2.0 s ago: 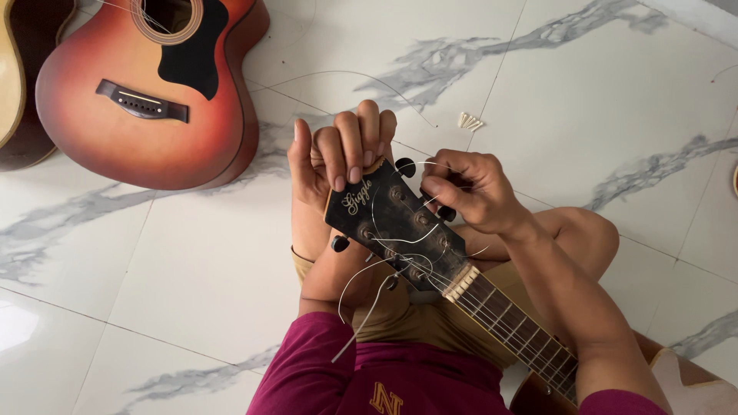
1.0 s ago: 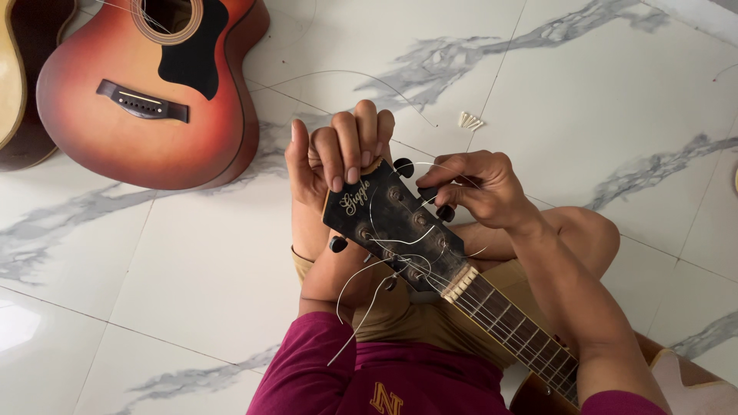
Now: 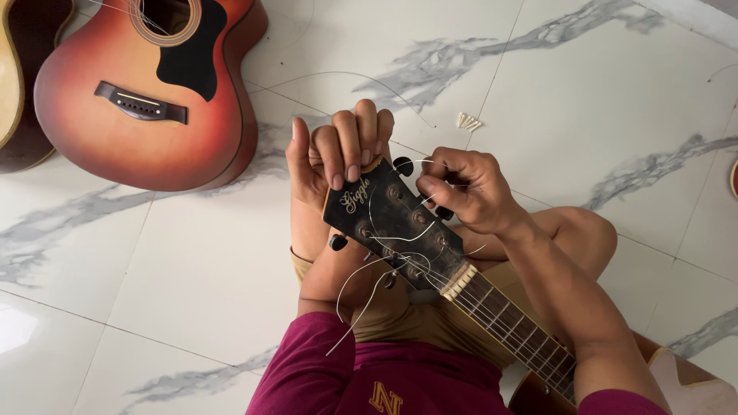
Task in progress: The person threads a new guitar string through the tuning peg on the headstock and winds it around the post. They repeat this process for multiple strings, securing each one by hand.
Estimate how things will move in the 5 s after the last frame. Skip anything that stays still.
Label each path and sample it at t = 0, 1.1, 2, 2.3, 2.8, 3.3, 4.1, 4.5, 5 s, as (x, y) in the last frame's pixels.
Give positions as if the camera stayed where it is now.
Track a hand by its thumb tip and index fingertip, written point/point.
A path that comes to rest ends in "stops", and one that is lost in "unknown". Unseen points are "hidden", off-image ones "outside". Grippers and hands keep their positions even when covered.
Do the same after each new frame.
right hand: (425, 184)/(432, 195) (433, 195)/(420, 184) (422, 187)/(431, 200) (427, 190)/(421, 186) (432, 198)/(419, 184) (430, 196)/(422, 194) (431, 190)/(421, 181) (431, 199)/(421, 182) (429, 196)/(420, 186)

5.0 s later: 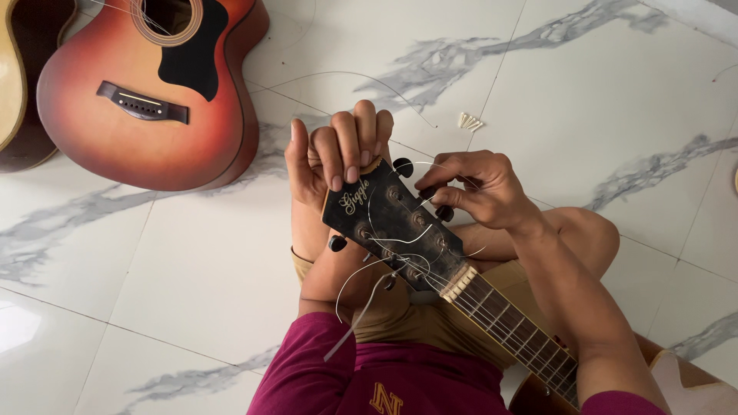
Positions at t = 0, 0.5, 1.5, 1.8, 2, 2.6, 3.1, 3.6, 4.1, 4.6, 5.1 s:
right hand: (431, 197)/(421, 187) (427, 185)/(428, 201) (436, 198)/(422, 185) (433, 198)/(417, 187) (431, 193)/(420, 193) (429, 182)/(435, 200) (434, 198)/(423, 183) (432, 196)/(421, 185) (427, 183)/(427, 196) (428, 189)/(423, 186) (434, 196)/(423, 182)

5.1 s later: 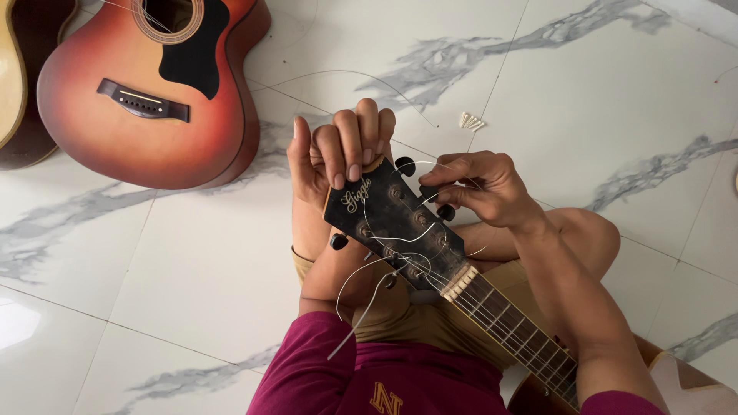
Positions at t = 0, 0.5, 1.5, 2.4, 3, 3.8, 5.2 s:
right hand: (437, 197)/(426, 183) (435, 196)/(422, 185) (434, 189)/(429, 198) (435, 195)/(420, 185) (428, 183)/(429, 202) (437, 196)/(422, 179) (428, 183)/(430, 198)

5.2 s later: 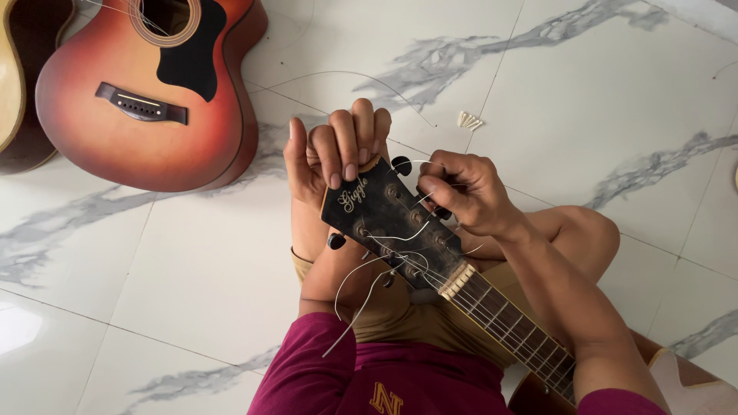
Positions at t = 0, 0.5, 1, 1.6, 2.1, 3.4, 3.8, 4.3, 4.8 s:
right hand: (426, 183)/(428, 198) (434, 195)/(424, 183) (432, 194)/(419, 181) (429, 184)/(428, 194) (423, 183)/(426, 200) (429, 193)/(419, 182) (424, 186)/(422, 194) (436, 187)/(424, 179) (430, 196)/(417, 181)

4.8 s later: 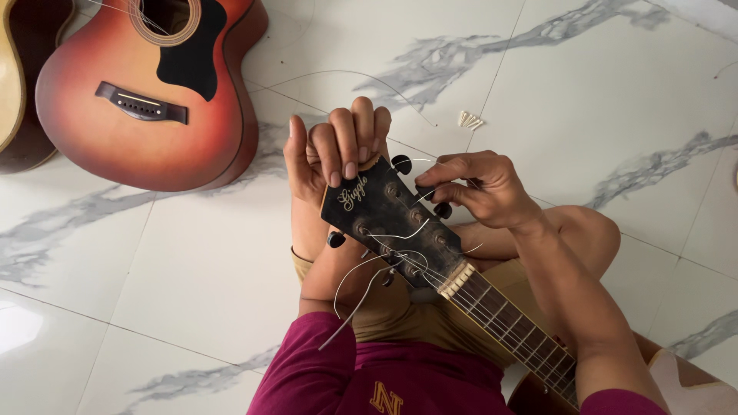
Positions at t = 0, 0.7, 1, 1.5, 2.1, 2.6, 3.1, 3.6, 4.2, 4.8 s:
right hand: (431, 196)/(417, 181) (427, 189)/(419, 186) (423, 183)/(425, 195) (438, 191)/(427, 183) (432, 194)/(420, 181) (426, 184)/(426, 198) (424, 180)/(430, 199) (434, 195)/(424, 185) (434, 191)/(421, 179) (424, 179)/(432, 197)

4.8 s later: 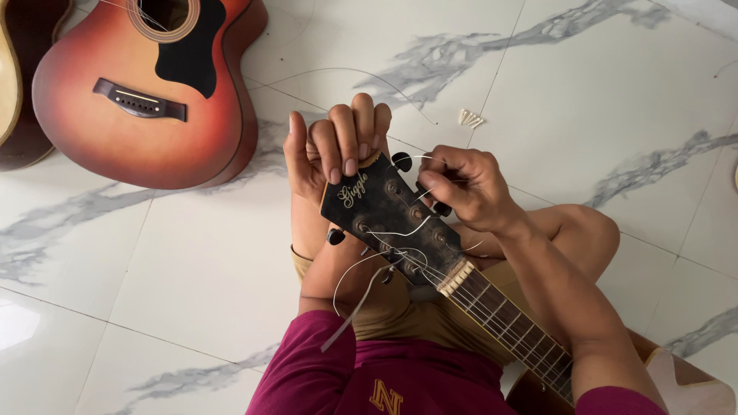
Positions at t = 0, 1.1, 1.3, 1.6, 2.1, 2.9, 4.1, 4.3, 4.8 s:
right hand: (425, 177)/(432, 195) (452, 207)/(433, 202) (453, 206)/(435, 197) (447, 210)/(435, 201) (446, 211)/(438, 201) (436, 200)/(454, 212) (443, 214)/(435, 206) (439, 211)/(439, 210) (433, 203)/(452, 216)

